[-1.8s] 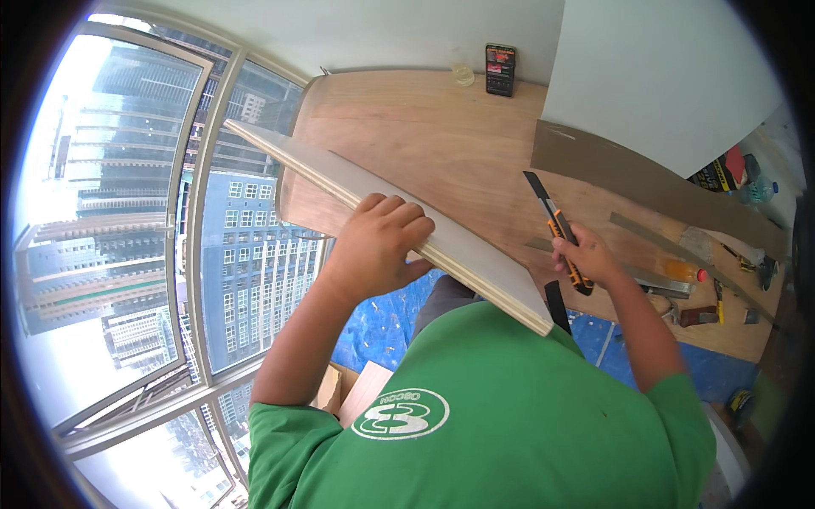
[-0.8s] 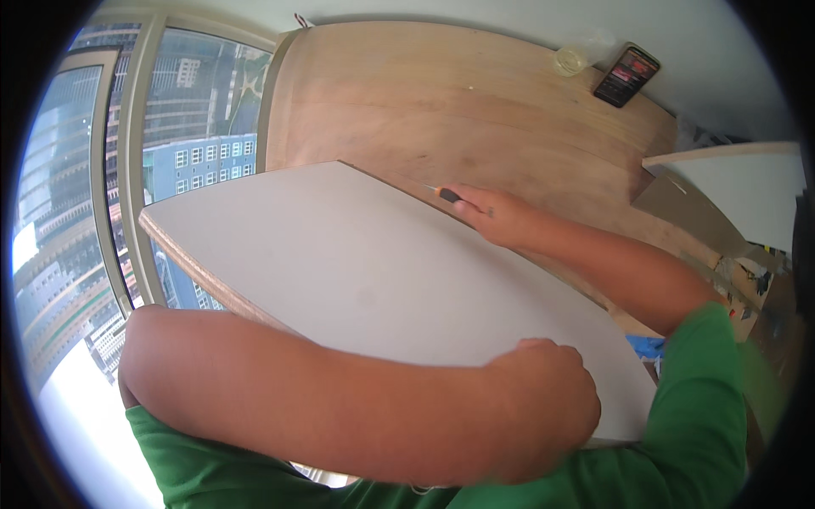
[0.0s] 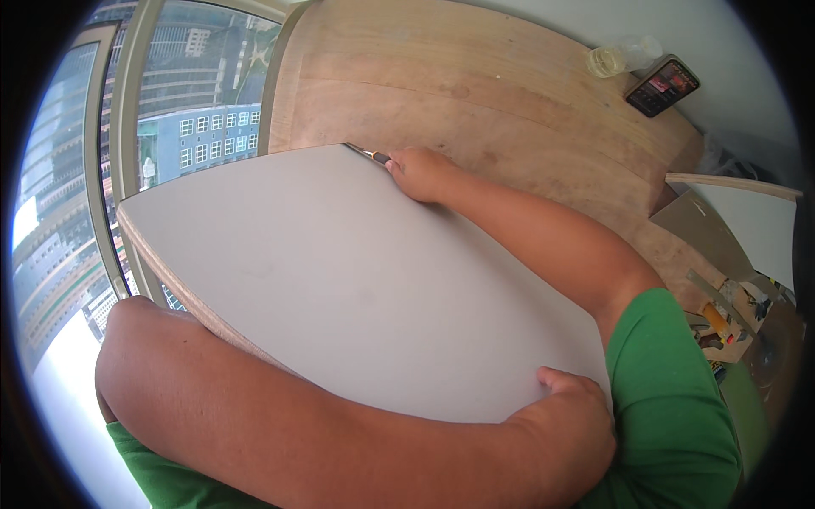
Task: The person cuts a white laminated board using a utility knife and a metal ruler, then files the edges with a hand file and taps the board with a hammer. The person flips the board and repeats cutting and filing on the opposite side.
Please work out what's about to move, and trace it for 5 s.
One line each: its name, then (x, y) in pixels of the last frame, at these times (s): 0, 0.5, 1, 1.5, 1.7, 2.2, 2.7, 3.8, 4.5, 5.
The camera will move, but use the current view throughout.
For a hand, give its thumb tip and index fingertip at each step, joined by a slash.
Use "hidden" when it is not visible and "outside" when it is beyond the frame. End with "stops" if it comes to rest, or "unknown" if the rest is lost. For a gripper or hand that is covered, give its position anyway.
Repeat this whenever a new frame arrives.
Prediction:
orange and black utility knife: (388, 162) (397, 167) (495, 229) (575, 290) (602, 306) (487, 214) (389, 157) (516, 242) (417, 161) (376, 152)
right hand: (388, 163)/(396, 170) (399, 171)/(406, 177) (500, 235)/(494, 232) (581, 298)/(572, 285) (606, 309)/(599, 296) (491, 221)/(481, 207) (392, 161)/(394, 162) (523, 248)/(517, 242) (414, 164)/(424, 172) (376, 151)/(393, 161)

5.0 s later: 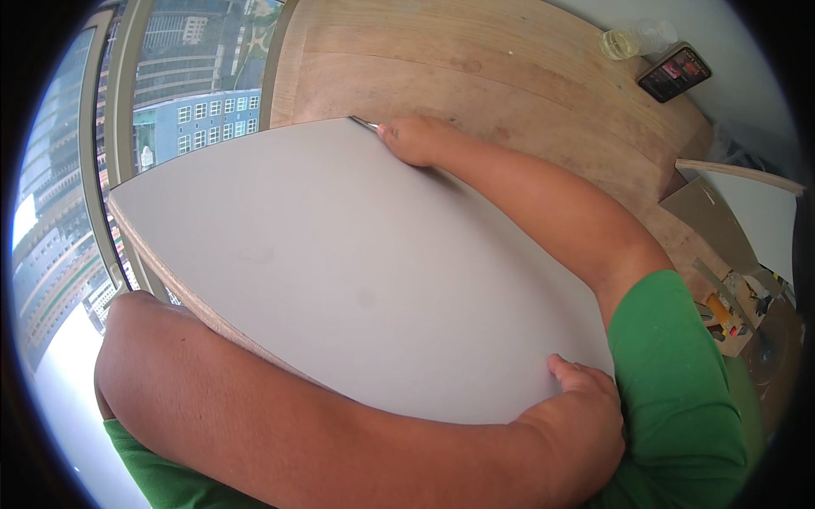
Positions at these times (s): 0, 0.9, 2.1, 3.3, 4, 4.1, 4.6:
white and brown laminated plywood board: (373, 277) (376, 278) (377, 272) (359, 276) (381, 274) (401, 273) (601, 361)
orange and black utility knife: (379, 130) (473, 186) (589, 280) (373, 127) (510, 210) (540, 236) (644, 272)
left hand: (547, 477)/(565, 431) (548, 470)/(564, 422) (541, 460)/(558, 413) (533, 477)/(547, 439) (527, 464)/(549, 428) (532, 451)/(561, 410) (516, 441)/(569, 391)
right hand: (379, 129)/(397, 140) (474, 188)/(489, 203) (599, 288)/(604, 293) (374, 128)/(390, 138) (512, 216)/(521, 226) (537, 241)/(543, 249) (638, 280)/(640, 275)

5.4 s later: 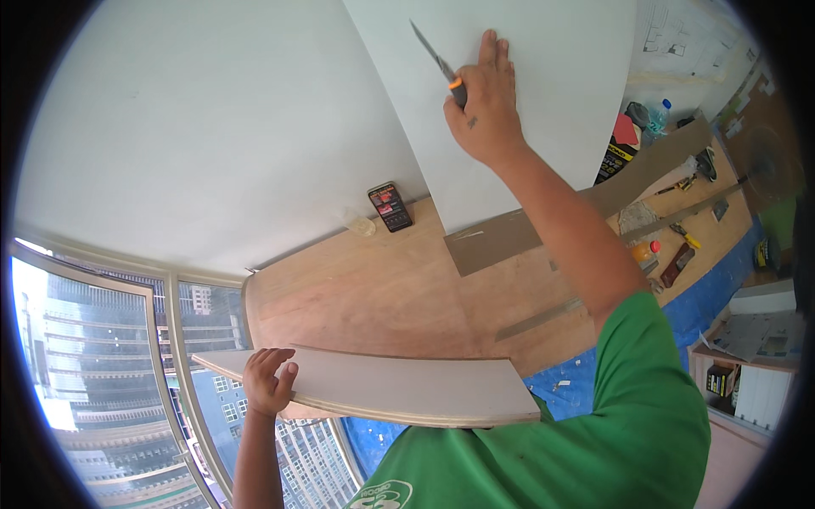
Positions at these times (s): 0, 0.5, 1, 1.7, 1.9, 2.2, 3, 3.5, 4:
white and brown laminated plywood board: (382, 386) (389, 390) (405, 396) (398, 386) (397, 391) (400, 387) (382, 390) stops
orange and black utility knife: (458, 89) (445, 165) (447, 211) (493, 315) (503, 329) (478, 344) (421, 357) (467, 358) (428, 358)
left hand: (295, 364)/(289, 356) (293, 363)/(288, 353) (290, 362)/(285, 354) (292, 358)/(286, 351) (294, 364)/(287, 356) (401, 433)/(383, 403) (404, 425)/(393, 397) stops
right hand: (451, 97)/(460, 80) (441, 171)/(443, 157) (448, 212)/(450, 200) (488, 322)/(490, 311) (497, 339)/(501, 329) (472, 351)/(470, 341) (421, 356)/(436, 360) (468, 357)/(487, 361) (429, 359)/(442, 363)

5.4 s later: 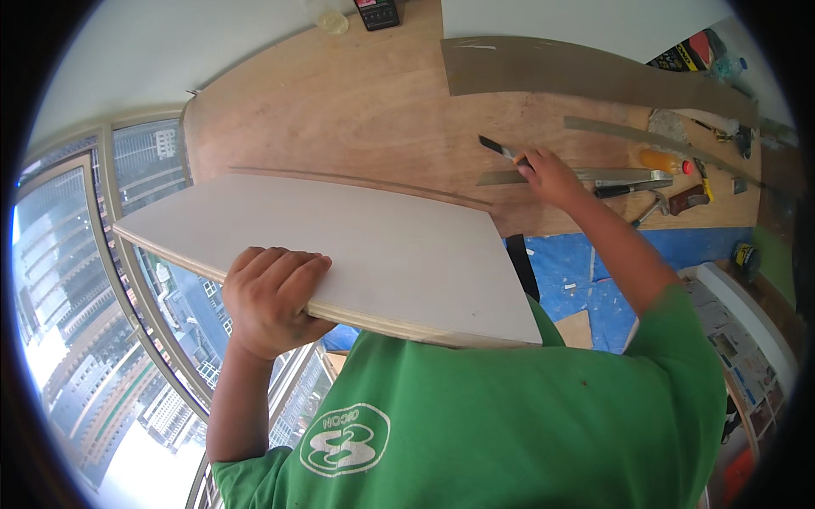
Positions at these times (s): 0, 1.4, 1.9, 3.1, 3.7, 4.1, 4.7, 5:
white and brown laminated plywood board: (350, 252) (324, 236) (278, 266) (280, 286) (276, 215) (302, 182) (305, 176) (307, 183)
orange and black utility knife: (523, 163) (514, 111) stops
thin brown laminate offcut strip: (365, 182) (393, 138) (642, 284) hidden hidden hidden hidden hidden
left hand: (330, 296)/(322, 267) (339, 248)/(313, 222) (342, 313)/(334, 290) (328, 339)/(346, 316) (358, 276)/(338, 241) (305, 328)/(291, 320) (353, 301)/(376, 282) (335, 268)/(347, 259)
right hand: (523, 170)/(523, 155) (521, 171)/(513, 163) (643, 299)/(641, 300) (530, 256)/(535, 231) (501, 240)/(512, 210) (494, 245)/(505, 216) stops

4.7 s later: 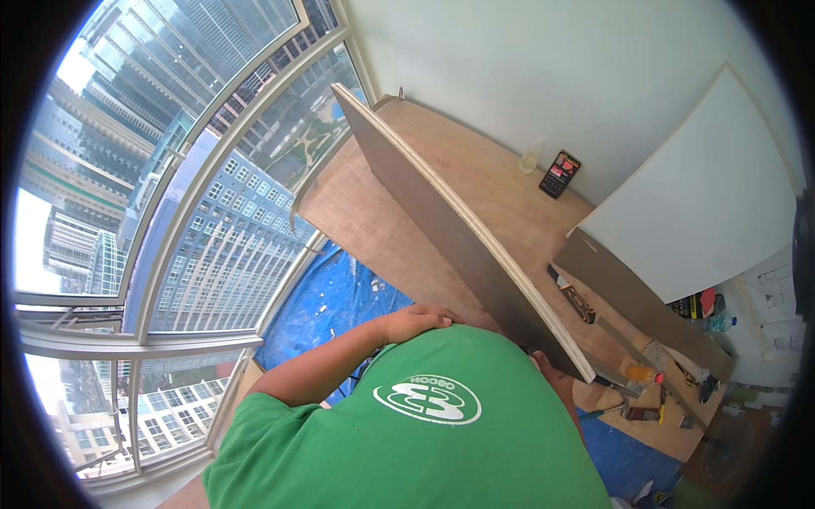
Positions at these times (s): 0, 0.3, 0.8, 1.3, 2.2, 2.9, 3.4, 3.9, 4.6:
white and brown laminated plywood board: (452, 232) (450, 236) (457, 256) (467, 251) (431, 200) (428, 198) (423, 195) (455, 249) (461, 246)
left hand: (449, 323)/(462, 326) (432, 298)/(434, 301) (308, 111)/(311, 106) (334, 87)/(335, 90) (325, 104)/(338, 96) (335, 100)/(341, 100) (342, 97)/(342, 99) (355, 138)/(366, 108) (331, 171)/(345, 164)
right hand: (534, 356)/(539, 351) (534, 356)/(543, 347) (526, 357)/(550, 349) (578, 386)/(585, 372) (610, 398)/(608, 386) (610, 402)/(609, 390) (612, 404)/(609, 393) (599, 403)/(595, 394) (617, 328)/(603, 324)

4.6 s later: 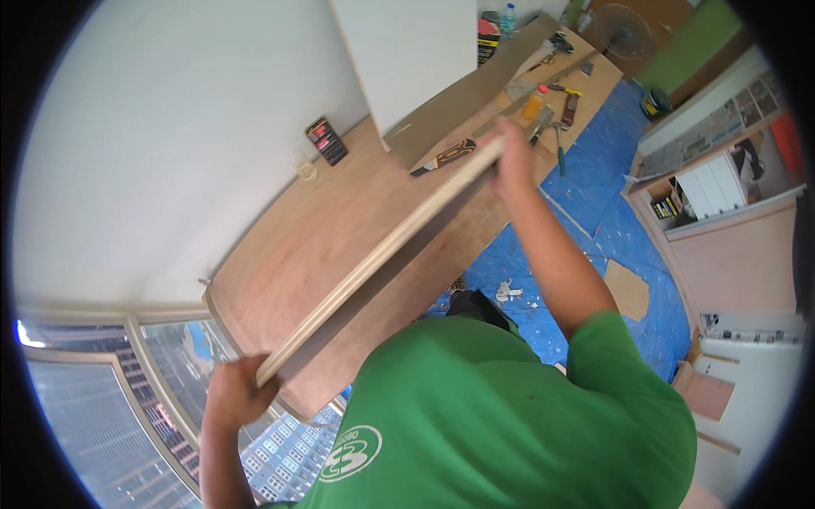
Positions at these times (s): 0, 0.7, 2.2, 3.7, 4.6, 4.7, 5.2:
white and brown laminated plywood board: (388, 261) (317, 327) (379, 268) (406, 254) stops
metal hand file with black handle: (541, 126) (541, 126) (538, 135) (540, 211) (558, 235) (557, 234) (551, 257)
left hand: (278, 382)/(272, 366) (341, 466)/(333, 465) (354, 282)/(345, 288) (420, 162)/(396, 195) (408, 167)/(396, 183) (407, 167)/(395, 181) (393, 171)/(373, 157)
right hand: (502, 121)/(494, 133) (345, 159)/(338, 158) (522, 142)/(523, 147) (526, 240)/(518, 212) (582, 269)/(572, 236) (582, 272)/(571, 241) (582, 288)/(566, 260)

